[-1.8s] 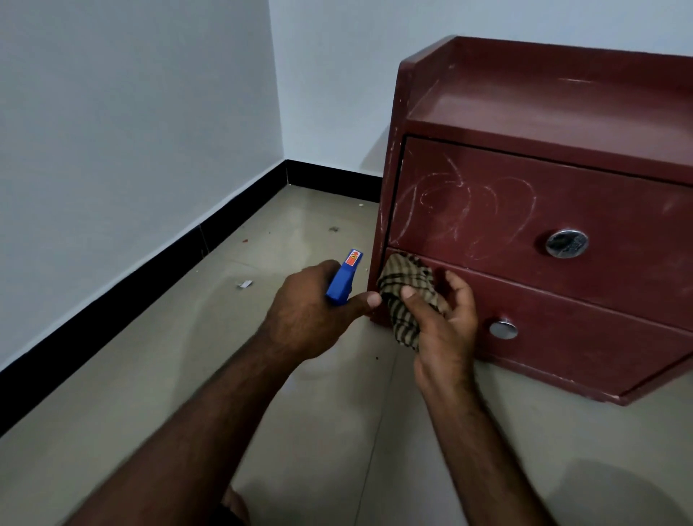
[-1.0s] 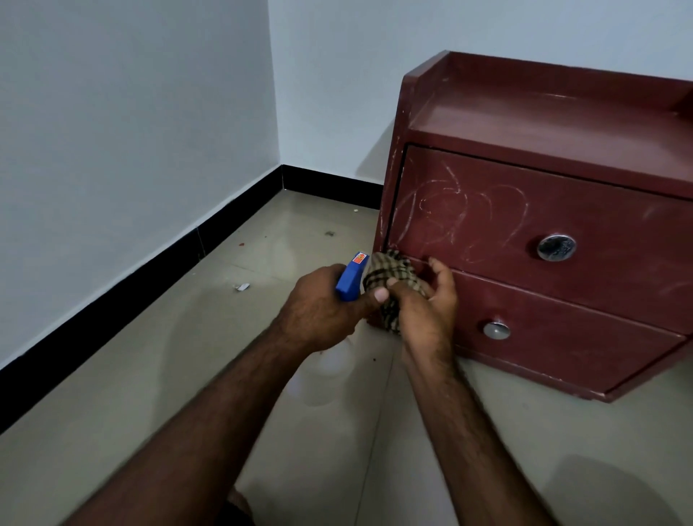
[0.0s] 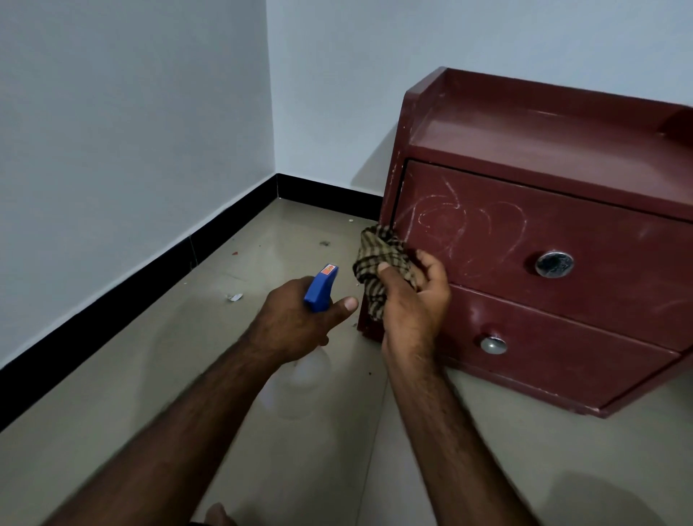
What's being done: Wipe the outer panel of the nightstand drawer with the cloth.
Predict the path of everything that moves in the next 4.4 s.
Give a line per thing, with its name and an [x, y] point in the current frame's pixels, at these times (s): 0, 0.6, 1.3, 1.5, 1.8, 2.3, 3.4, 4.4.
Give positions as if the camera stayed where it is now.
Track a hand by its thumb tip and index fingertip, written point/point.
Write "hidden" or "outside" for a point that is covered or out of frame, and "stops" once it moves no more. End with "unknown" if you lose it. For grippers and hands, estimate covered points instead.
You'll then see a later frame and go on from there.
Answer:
spray bottle with blue nozzle: [318, 297] [323, 296] [324, 292] [324, 292] [324, 292] [328, 293] [331, 290] [329, 287]
checkered cloth: [381, 266] [384, 276] [387, 242] [398, 237] [394, 226] [394, 216] [406, 206] [405, 181]
left hand: [355, 297]/[330, 302] [362, 295]/[335, 298] [366, 292]/[338, 290] [367, 292]/[339, 288] [368, 290]/[340, 287] [371, 292]/[344, 288] [379, 288]/[351, 274] [374, 284]/[347, 271]
right hand: [383, 268]/[408, 255] [385, 275]/[410, 266] [394, 236]/[423, 226] [400, 242]/[428, 233] [402, 222]/[434, 211] [402, 211]/[435, 199] [412, 204]/[444, 195] [412, 179]/[445, 169]

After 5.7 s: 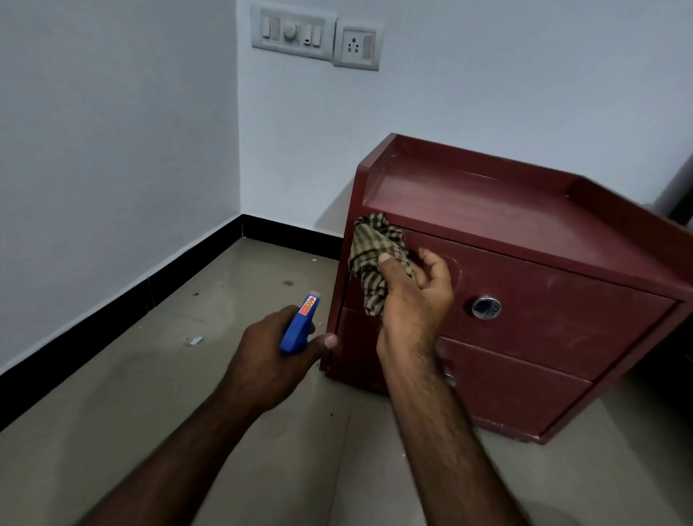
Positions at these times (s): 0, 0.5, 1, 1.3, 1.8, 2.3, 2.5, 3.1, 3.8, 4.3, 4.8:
spray bottle with blue nozzle: [296, 336] [294, 335] [294, 336] [294, 336] [293, 334] [296, 336] [297, 335] [300, 338] [301, 338] [314, 343] [324, 348]
checkered cloth: [377, 256] [372, 272] [369, 294] [366, 300] [369, 307] [380, 323] [382, 335] [403, 319] [417, 345] [431, 337] [442, 335]
left hand: [338, 336]/[313, 323] [337, 334]/[312, 322] [336, 336]/[311, 324] [337, 337]/[312, 324] [334, 336]/[310, 325] [337, 340]/[313, 325] [339, 341]/[314, 324] [342, 342]/[315, 330] [342, 341]/[316, 329] [354, 347]/[325, 338] [365, 350]/[332, 348]
right hand: [384, 262]/[412, 255] [376, 275]/[403, 268] [372, 299]/[396, 292] [371, 300]/[395, 295] [372, 314]/[394, 309] [387, 325]/[407, 321] [388, 334]/[407, 330] [411, 322]/[435, 320] [422, 344]/[436, 344] [437, 339]/[450, 343] [452, 329]/[468, 333]

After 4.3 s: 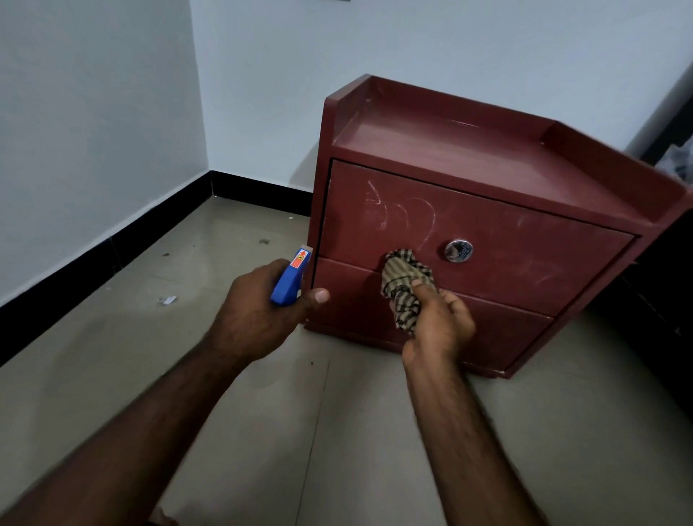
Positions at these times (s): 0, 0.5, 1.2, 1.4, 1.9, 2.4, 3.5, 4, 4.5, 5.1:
checkered cloth: [405, 283] [415, 280] [423, 269] [427, 246] [427, 236] [433, 223] [394, 263] [374, 261] [367, 245] [371, 235]
right hand: [411, 284]/[424, 288] [425, 273]/[440, 277] [431, 266]/[465, 267] [436, 240]/[473, 239] [435, 234]/[472, 231] [444, 221]/[480, 218] [397, 253]/[434, 243] [381, 254]/[411, 249] [374, 235]/[403, 231] [376, 226]/[409, 219]

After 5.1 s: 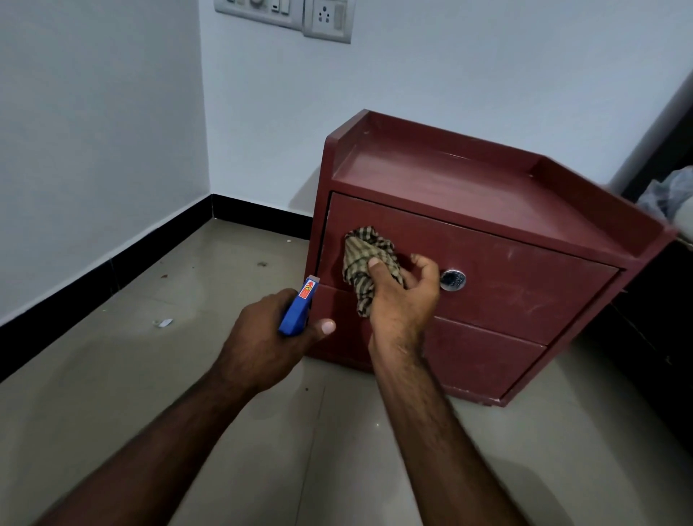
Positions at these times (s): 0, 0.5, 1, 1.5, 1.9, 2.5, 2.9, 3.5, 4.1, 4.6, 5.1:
spray bottle with blue nozzle: [295, 319] [295, 322] [309, 330] [344, 343] [371, 322] [387, 340] [384, 342] [388, 346] [386, 343] [383, 340] [381, 340]
checkered cloth: [368, 264] [389, 234] [469, 251] [563, 279] [579, 288] [539, 317] [568, 317] [530, 337] [513, 314] [487, 315] [455, 321]
left hand: [334, 320]/[303, 314] [335, 324]/[309, 314] [350, 334]/[325, 327] [390, 344]/[364, 338] [419, 315]/[393, 315] [430, 332]/[407, 329] [429, 336]/[404, 335] [433, 340]/[405, 341] [432, 337]/[405, 338] [430, 332]/[404, 331] [428, 331]/[402, 334]
right hand: [373, 255]/[405, 250] [383, 237]/[427, 219] [469, 247]/[521, 235] [560, 274]/[616, 272] [581, 282]/[638, 284] [533, 319]/[579, 313] [565, 319]/[613, 317] [523, 339]/[569, 328] [510, 317]/[562, 307] [487, 314]/[531, 302] [451, 318]/[487, 312]

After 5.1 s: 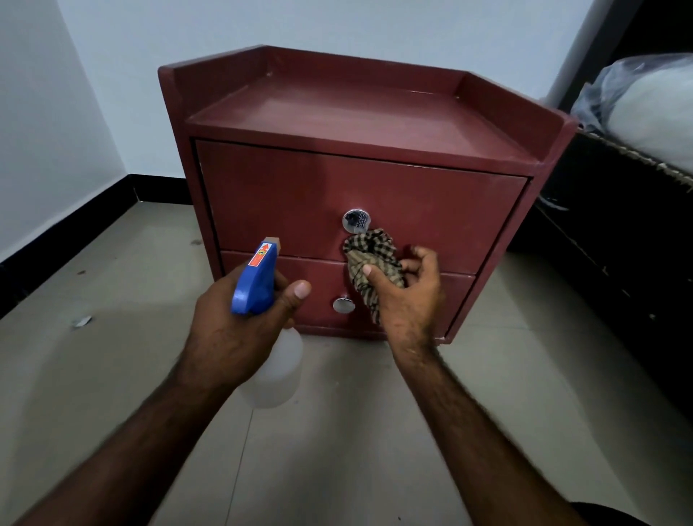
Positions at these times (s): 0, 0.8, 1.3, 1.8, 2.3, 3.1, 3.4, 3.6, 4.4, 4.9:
spray bottle with blue nozzle: [253, 299] [255, 299] [260, 305] [263, 305] [265, 307] [259, 305] [260, 305] [258, 305] [258, 301] [252, 297]
checkered cloth: [371, 266] [458, 280] [470, 300] [446, 337] [442, 345] [432, 335] [406, 321] [432, 317] [435, 294] [465, 292]
left hand: [303, 281]/[286, 289] [305, 285]/[287, 294] [312, 290]/[294, 298] [314, 290]/[297, 294] [316, 293]/[296, 298] [310, 290]/[290, 299] [310, 292]/[290, 302] [309, 289]/[287, 299] [309, 288]/[287, 297] [302, 283]/[283, 290]
right hand: [367, 263]/[405, 251] [455, 276]/[506, 268] [464, 303]/[498, 294] [444, 336]/[479, 326] [448, 345]/[474, 332] [433, 338]/[465, 329] [402, 324]/[433, 311] [427, 319]/[466, 307] [432, 297]/[469, 285] [462, 294]/[514, 284]

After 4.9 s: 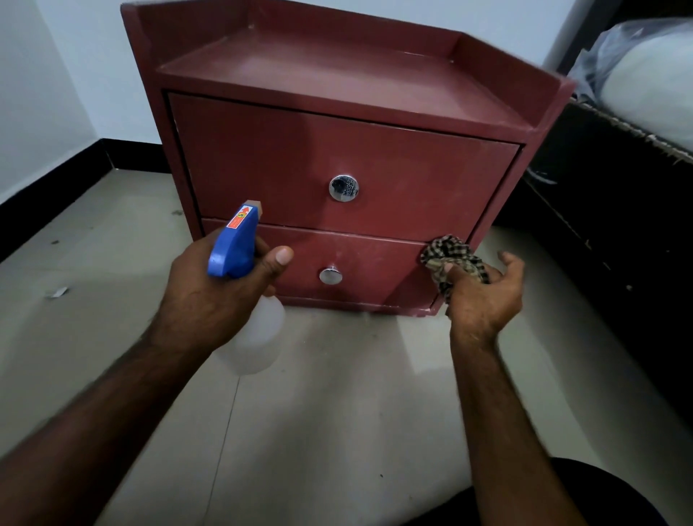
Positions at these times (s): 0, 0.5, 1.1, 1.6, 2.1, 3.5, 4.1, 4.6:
spray bottle with blue nozzle: [234, 261] [232, 257] [224, 254] [218, 254] [207, 244] [124, 226] [141, 230] [151, 238]
checkered cloth: [452, 262] [414, 257] [341, 254] [371, 281] [334, 243] [232, 242] [350, 244] [453, 263]
left hand: [286, 247]/[266, 255] [284, 242]/[264, 253] [275, 237]/[258, 245] [268, 237]/[250, 246] [257, 226]/[236, 233] [175, 206]/[162, 228] [193, 211]/[174, 231] [205, 219]/[189, 238]
right hand: [449, 264]/[500, 254] [411, 259]/[449, 244] [338, 260]/[372, 241] [365, 281]/[397, 263] [331, 248]/[367, 230] [232, 250]/[256, 230] [349, 247]/[380, 235] [453, 266]/[490, 261]

